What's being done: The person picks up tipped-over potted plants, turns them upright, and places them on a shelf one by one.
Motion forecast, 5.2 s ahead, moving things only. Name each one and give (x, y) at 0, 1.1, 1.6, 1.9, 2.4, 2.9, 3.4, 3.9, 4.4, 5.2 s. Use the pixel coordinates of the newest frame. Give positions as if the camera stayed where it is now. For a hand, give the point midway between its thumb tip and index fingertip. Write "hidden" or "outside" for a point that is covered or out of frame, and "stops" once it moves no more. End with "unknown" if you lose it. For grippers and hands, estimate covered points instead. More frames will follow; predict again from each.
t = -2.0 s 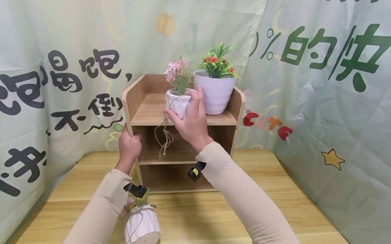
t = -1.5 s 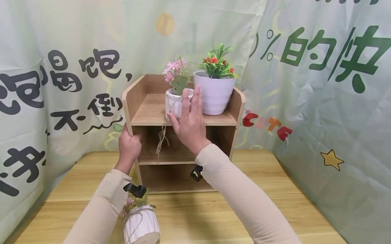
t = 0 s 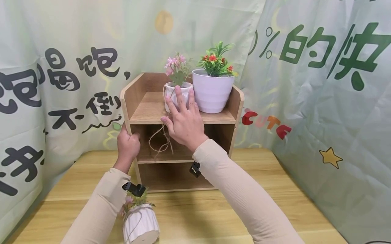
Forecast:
left hand: (137, 127) (137, 128) (137, 127) (136, 127) (137, 127) (136, 128) (137, 128) (135, 132) (121, 139) (128, 191)
right hand: (167, 107) (171, 111) (194, 112) (211, 117) (234, 123) stops

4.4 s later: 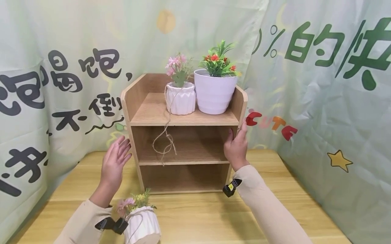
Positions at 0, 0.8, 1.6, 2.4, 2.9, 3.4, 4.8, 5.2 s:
small white ribbed pot with pink and yellow flowers: (141, 222) (141, 222) (142, 222) (141, 221) (141, 223) (142, 223) (140, 210) (134, 204)
left hand: (122, 140) (129, 193) (139, 209) (151, 223) (149, 226) (148, 227) (136, 206) (130, 203)

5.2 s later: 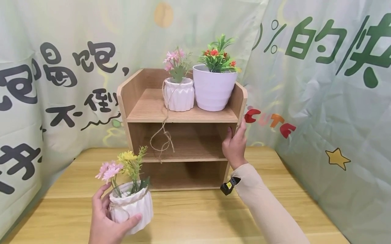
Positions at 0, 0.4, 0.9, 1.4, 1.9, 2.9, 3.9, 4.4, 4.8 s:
small white ribbed pot with pink and yellow flowers: (131, 203) (129, 199) (125, 191) (125, 185) (126, 177) (127, 159) (127, 142) (127, 132) (129, 123)
left hand: (127, 201) (125, 200) (121, 194) (121, 190) (123, 180) (125, 161) (127, 143) (127, 132) (128, 122)

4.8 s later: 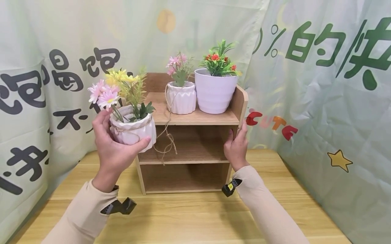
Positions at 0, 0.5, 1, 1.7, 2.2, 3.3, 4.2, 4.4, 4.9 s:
small white ribbed pot with pink and yellow flowers: (133, 125) (137, 116) (141, 111) (150, 107) (152, 104) (152, 99) (152, 95) stops
left hand: (132, 124) (136, 114) (144, 109) (153, 105) (158, 101) (163, 97) (161, 96) (160, 95) (164, 95)

